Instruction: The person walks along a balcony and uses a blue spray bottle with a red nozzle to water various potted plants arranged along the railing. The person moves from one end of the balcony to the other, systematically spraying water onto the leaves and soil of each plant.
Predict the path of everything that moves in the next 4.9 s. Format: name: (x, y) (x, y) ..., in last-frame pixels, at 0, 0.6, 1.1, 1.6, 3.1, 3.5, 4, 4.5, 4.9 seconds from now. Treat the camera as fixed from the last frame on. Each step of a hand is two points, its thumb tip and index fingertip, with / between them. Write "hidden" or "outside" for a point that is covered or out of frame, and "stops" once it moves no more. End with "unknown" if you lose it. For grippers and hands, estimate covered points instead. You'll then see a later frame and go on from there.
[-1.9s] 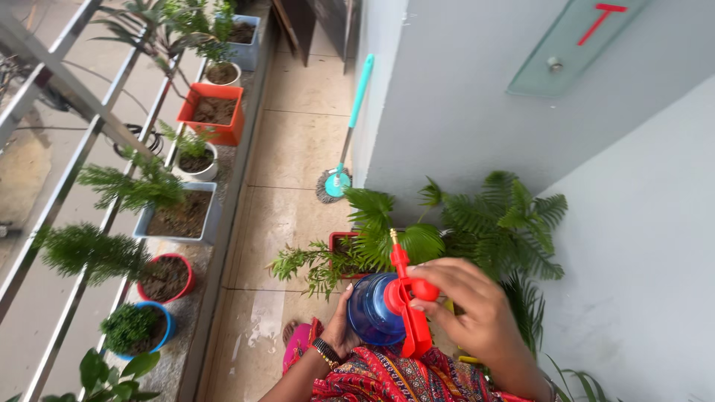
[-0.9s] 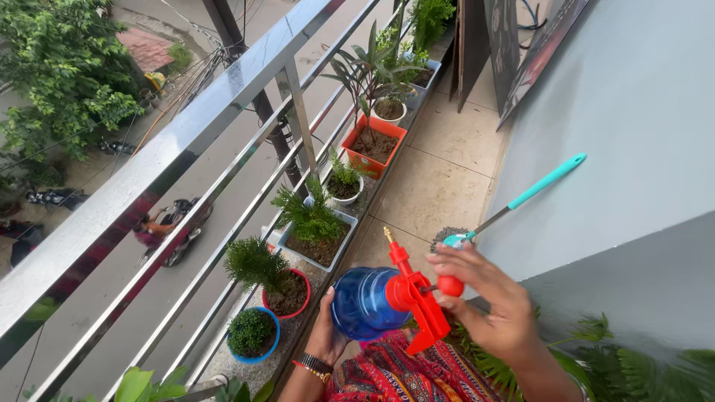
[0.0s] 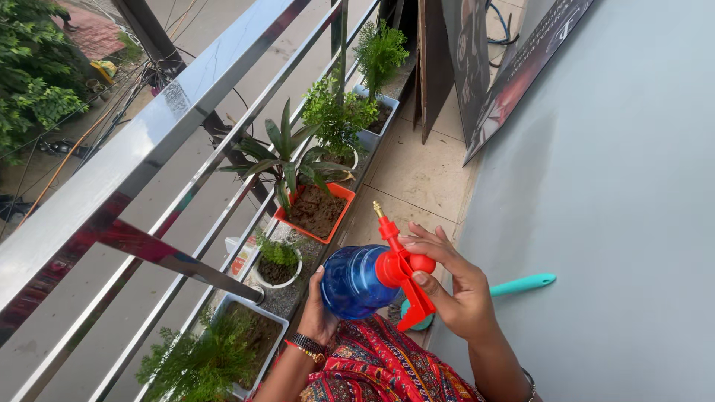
blue spray bottle with red nozzle: (372, 277) (391, 123) (370, 83) (395, 46) (394, 74) (395, 81) stops
left hand: (318, 268)/(343, 265) (352, 138)/(374, 146) (334, 114)/(352, 120) (357, 99)/(371, 98) (371, 103)/(390, 100) (372, 111)/(390, 102) (370, 111)/(385, 101) (370, 115)/(385, 108) (371, 116)/(386, 107)
right hand: (415, 273)/(411, 246) (423, 81)/(421, 66) (398, 23)/(391, 17) outside (406, 19)/(408, 42) (404, 24)/(407, 48) stops

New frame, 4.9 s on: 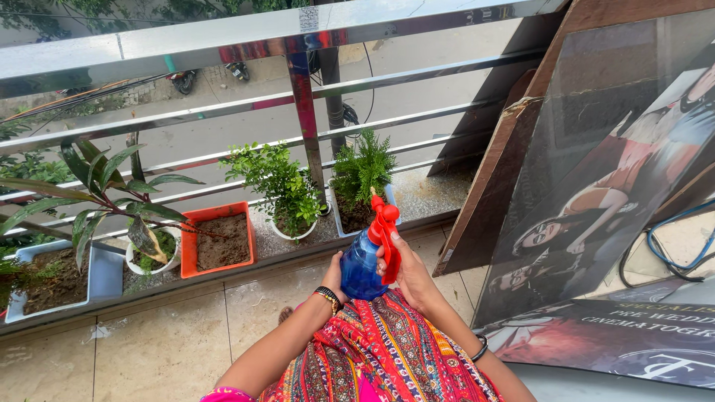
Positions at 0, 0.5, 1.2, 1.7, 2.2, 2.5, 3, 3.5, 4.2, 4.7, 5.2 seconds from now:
left hand: (342, 251)/(368, 257) (341, 250)/(367, 255) (345, 259)/(367, 263) (347, 258)/(369, 262) (348, 258)/(371, 262) (348, 258)/(372, 262) (344, 259)/(369, 264) (341, 262)/(367, 266) (346, 256)/(370, 261) (347, 259)/(370, 263) (344, 268)/(367, 270)

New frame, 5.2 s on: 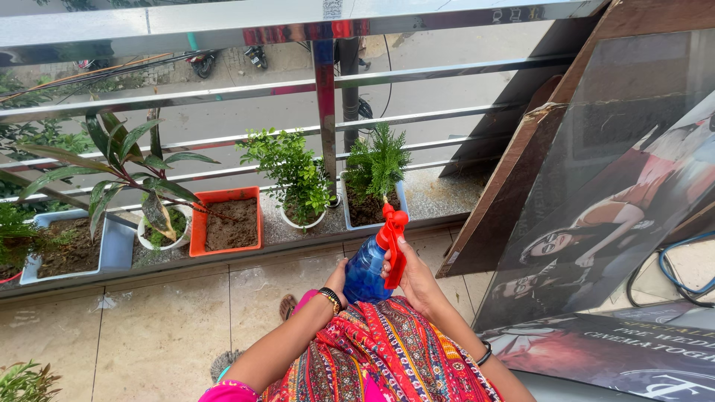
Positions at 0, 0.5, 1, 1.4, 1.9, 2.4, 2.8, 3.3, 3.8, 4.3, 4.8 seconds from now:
blue spray bottle with red nozzle: (372, 265) (350, 272) (298, 290) (286, 293) (289, 285) (280, 282) (287, 274) (302, 272) (298, 271) (286, 278) (282, 284)
left hand: (347, 258)/(371, 263) (327, 268)/(353, 266) (278, 289)/(303, 285) (268, 294)/(295, 290) (270, 280)/(298, 277) (265, 279)/(290, 271) (268, 272)/(293, 267) (283, 268)/(310, 265) (280, 270)/(305, 266) (268, 279)/(293, 274) (264, 287)/(289, 281)
right hand: (403, 238)/(388, 256) (375, 241)/(362, 263) (313, 259)/(304, 280) (300, 264)/(291, 285) (306, 255)/(295, 275) (298, 248)/(288, 271) (306, 241)/(297, 263) (325, 240)/(313, 259) (318, 243)/(307, 260) (301, 246)/(293, 265) (295, 248)/(287, 268)

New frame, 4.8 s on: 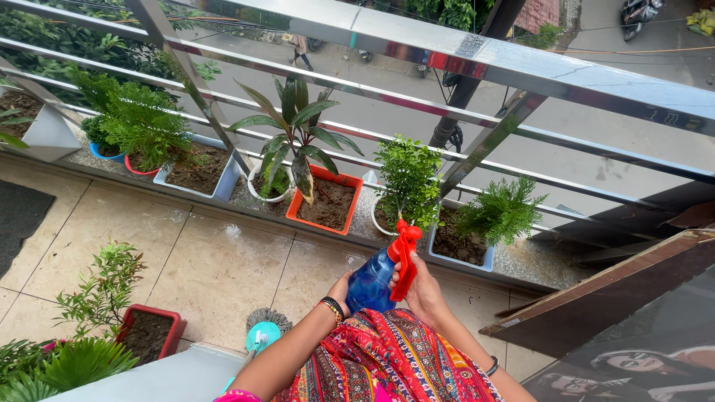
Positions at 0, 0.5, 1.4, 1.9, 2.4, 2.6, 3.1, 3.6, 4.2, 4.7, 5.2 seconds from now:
blue spray bottle with red nozzle: (378, 277) (346, 275) (328, 243) (337, 232) (342, 232) (341, 231) (340, 234) stops
left hand: (352, 272)/(375, 275) (323, 269)/(349, 270) (305, 246)/(327, 240) (308, 238)/(329, 233) (313, 231)/(338, 230) (313, 230)/(338, 229) (311, 234)/(333, 234) (309, 234)/(330, 238) stops
right hand: (415, 253)/(398, 267) (372, 258)/(360, 278) (349, 219)/(341, 242) (363, 209)/(355, 230) (368, 210)/(359, 233) (366, 212)/(358, 234) (365, 212)/(356, 237) stops

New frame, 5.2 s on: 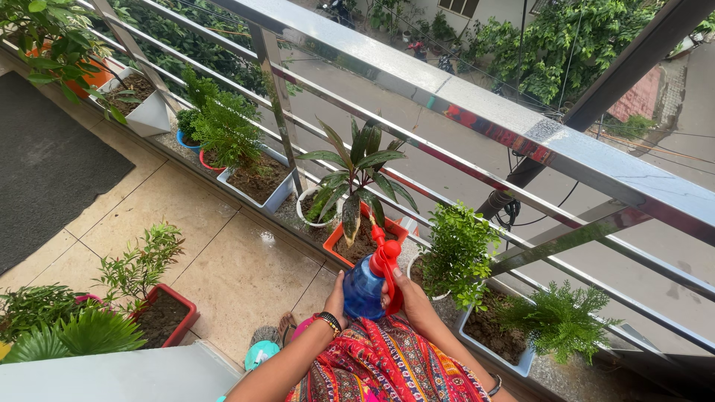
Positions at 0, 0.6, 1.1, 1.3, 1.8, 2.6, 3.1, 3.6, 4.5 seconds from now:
blue spray bottle with red nozzle: (369, 280) (369, 281) (368, 281) (367, 282) (360, 289) (360, 292) (360, 291) (361, 290) (350, 288)
left hand: (340, 270)/(358, 280) (340, 270)/(357, 279) (340, 271)/(359, 277) (341, 274)/(365, 280) (335, 280)/(363, 285) (334, 281)/(355, 289) (334, 279)/(352, 285) (335, 278)/(354, 284) (319, 281)/(344, 284)
right hand: (400, 271)/(385, 291) (402, 271)/(385, 291) (400, 272)/(385, 290) (401, 270)/(385, 290) (392, 275)/(377, 295) (395, 280)/(377, 299) (396, 278)/(377, 299) (396, 277)/(379, 298) (386, 271)/(368, 292)

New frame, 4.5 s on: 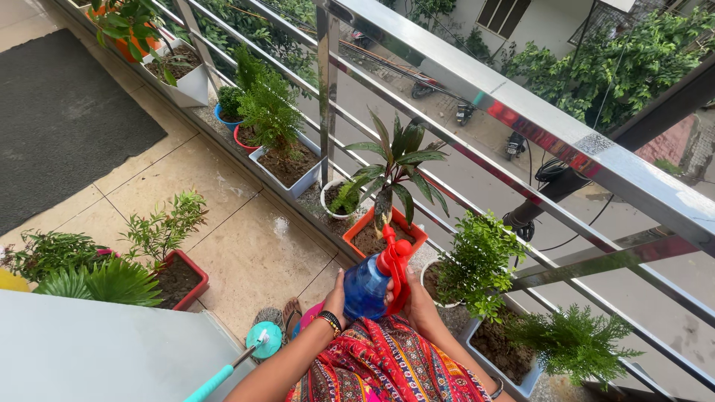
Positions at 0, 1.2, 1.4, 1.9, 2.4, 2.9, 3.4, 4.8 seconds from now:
blue spray bottle with red nozzle: (371, 281) (300, 230) (290, 231) (288, 236) (281, 228) (284, 199) (306, 179) (302, 154)
left hand: (340, 269)/(362, 276) (280, 224)/(305, 235) (274, 225)/(299, 238) (273, 227)/(289, 245) (267, 223)/(283, 240) (272, 202)/(296, 208) (288, 186)/(308, 188) (282, 159)/(303, 168)
right hand: (414, 269)/(391, 287) (330, 209)/(313, 223) (322, 210)/(304, 222) (323, 208)/(304, 218) (308, 198)/(291, 210) (294, 174)/(285, 191) (316, 148)/(311, 168) (314, 125)/(311, 147)

